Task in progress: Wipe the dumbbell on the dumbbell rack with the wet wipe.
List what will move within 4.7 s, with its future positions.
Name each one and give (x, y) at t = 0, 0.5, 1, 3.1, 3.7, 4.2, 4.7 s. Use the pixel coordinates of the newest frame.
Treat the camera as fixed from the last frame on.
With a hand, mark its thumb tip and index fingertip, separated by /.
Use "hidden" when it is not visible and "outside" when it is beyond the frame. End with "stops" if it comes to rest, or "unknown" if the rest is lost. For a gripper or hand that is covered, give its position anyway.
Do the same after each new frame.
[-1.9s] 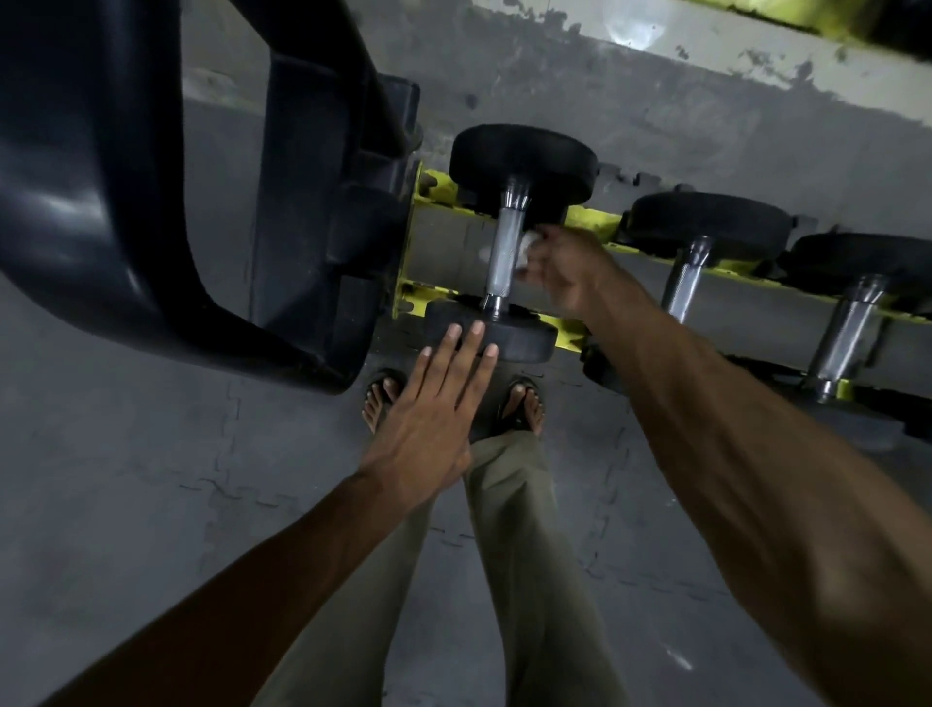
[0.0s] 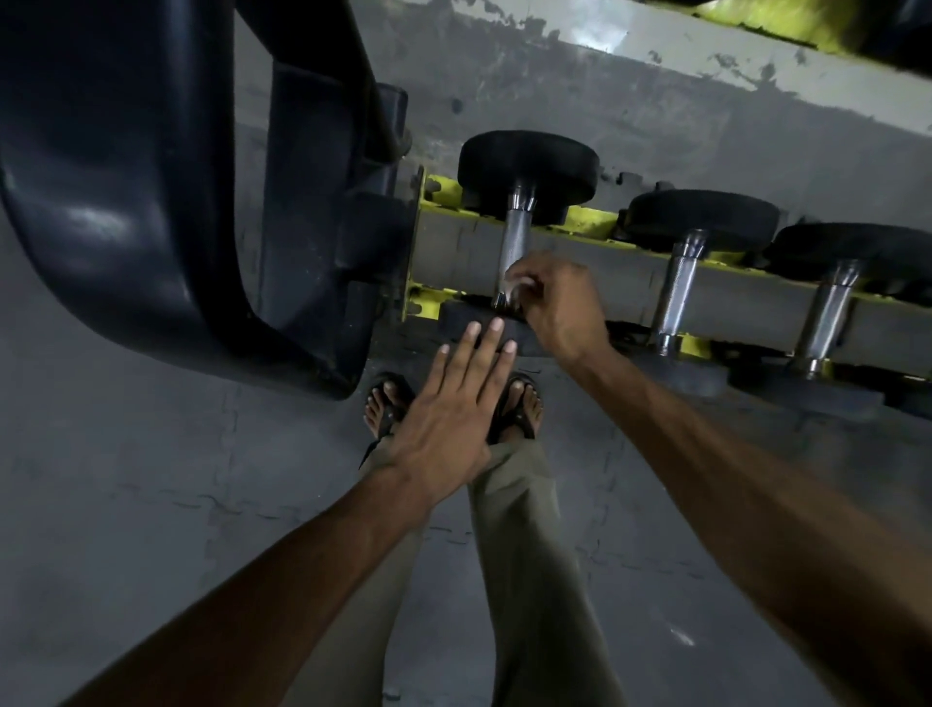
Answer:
white wet wipe: (511, 284) (505, 272) (499, 261) hidden (683, 328) hidden hidden
left hand: (485, 430)/(502, 337) (474, 428)/(498, 337) (482, 434)/(498, 337) (654, 470)/(688, 383) (647, 472)/(686, 385) (635, 458)/(681, 385) (643, 458)/(692, 379)

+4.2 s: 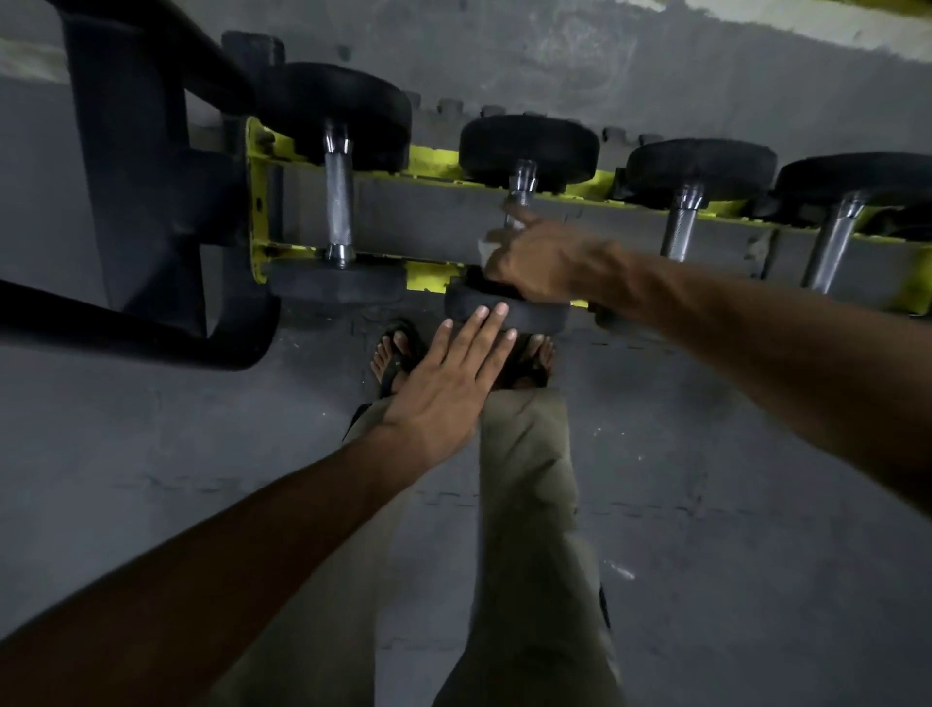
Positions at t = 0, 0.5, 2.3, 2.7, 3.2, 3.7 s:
white wet wipe: hidden hidden (498, 205) (519, 190) (540, 200) (501, 210)
left hand: (473, 399)/(502, 321) (479, 398)/(506, 314) (502, 381)/(516, 295) stops

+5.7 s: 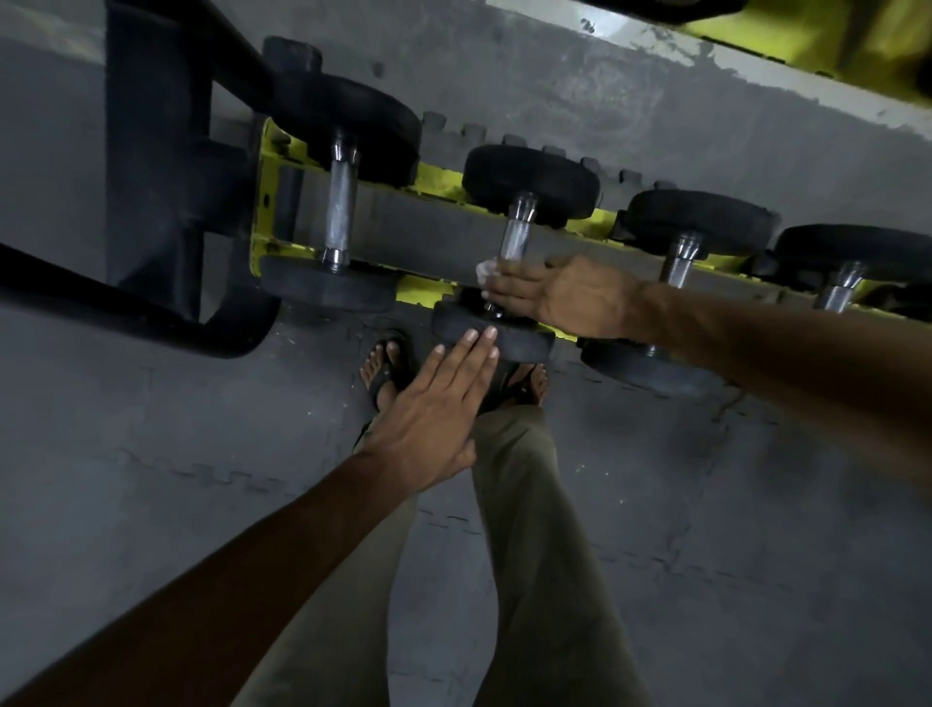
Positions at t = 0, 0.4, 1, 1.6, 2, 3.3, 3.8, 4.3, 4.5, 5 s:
white wet wipe: (486, 273) (486, 272) (533, 223) (523, 274) (529, 263) (505, 240) (498, 257) (492, 272) (509, 267) (506, 236)
right hand: (508, 297)/(473, 290) (519, 290)/(496, 278) (537, 226)/(515, 241) (515, 285)/(506, 309) (525, 261)/(515, 268) (532, 261)/(499, 239) unknown

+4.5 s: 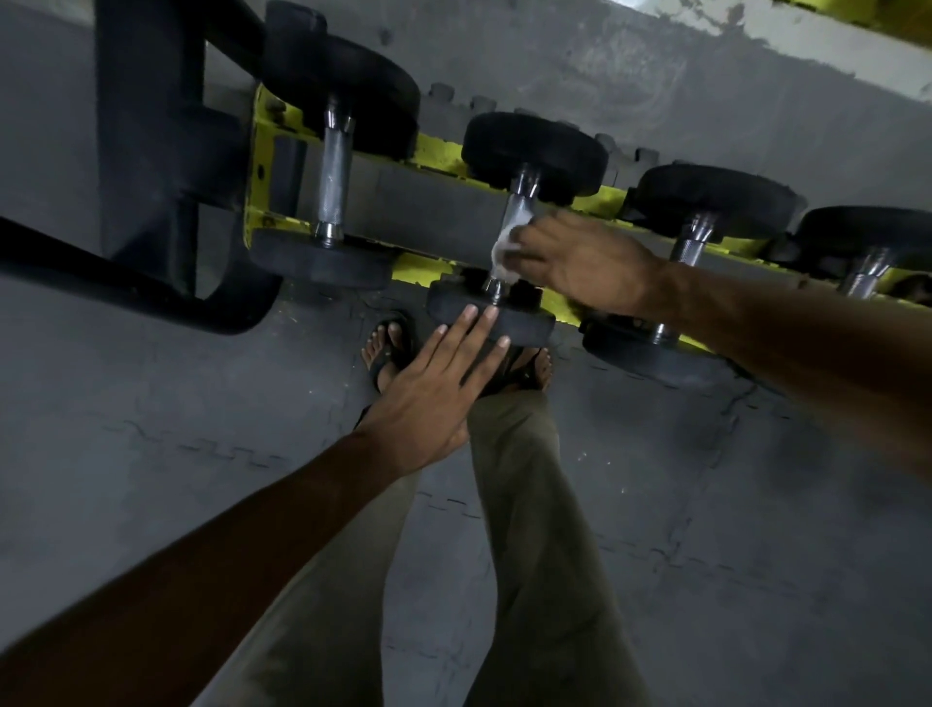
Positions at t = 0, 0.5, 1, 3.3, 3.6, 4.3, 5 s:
white wet wipe: (508, 245) (506, 212) (538, 221) hidden hidden hidden (646, 274)
left hand: (470, 411)/(497, 327) (475, 422)/(496, 330) (477, 417)/(497, 329) (449, 419)/(493, 330) (453, 418)/(492, 327) (459, 427)/(496, 333) (576, 423)/(632, 352)
right hand: (538, 259)/(507, 250) (533, 216)/(518, 185) (545, 228)/(537, 215) unknown

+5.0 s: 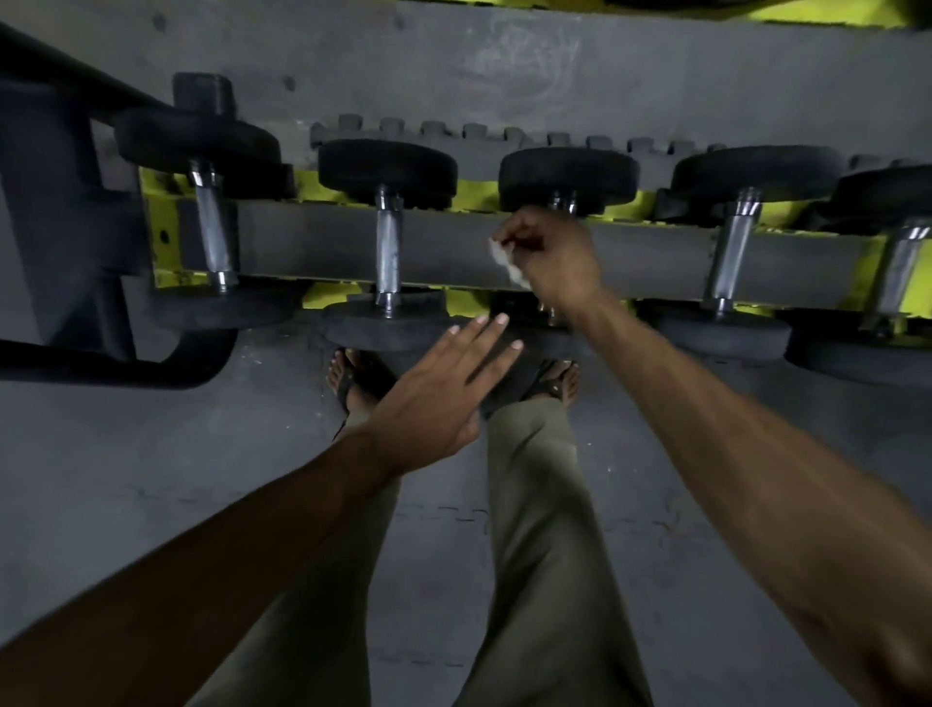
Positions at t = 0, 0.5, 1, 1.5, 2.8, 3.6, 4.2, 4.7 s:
white wet wipe: (507, 259) (527, 276) (546, 291) (564, 306) (538, 256) hidden hidden hidden
left hand: (471, 413)/(505, 336) (527, 421)/(558, 341) (533, 422)/(559, 338) (544, 407)/(559, 335) (539, 392)/(559, 334) (543, 405)/(558, 333) (539, 414)/(556, 338) (542, 415)/(554, 340)

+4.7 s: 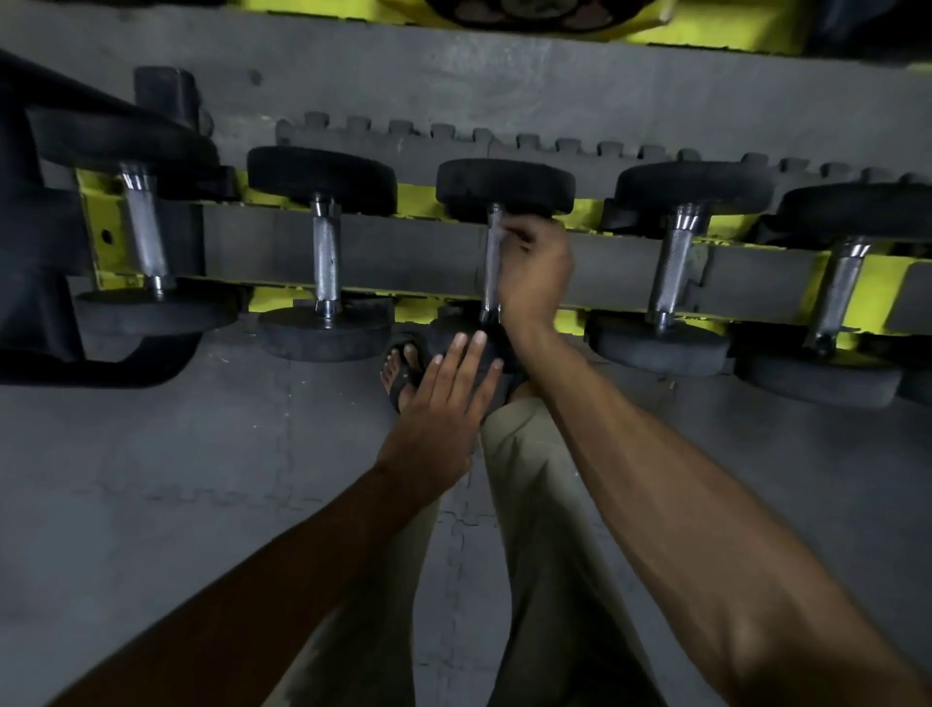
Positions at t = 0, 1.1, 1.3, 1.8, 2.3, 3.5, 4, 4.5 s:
white wet wipe: hidden (493, 229) (502, 223) (476, 237) (506, 272) (472, 325) (487, 225) (521, 254)
right hand: (507, 237)/(498, 226) (530, 284)/(487, 234) (504, 282)/(507, 217) (510, 235)/(482, 229) (513, 280)/(504, 275) (489, 317)/(476, 320) (521, 258)/(489, 237) (519, 259)/(508, 255)

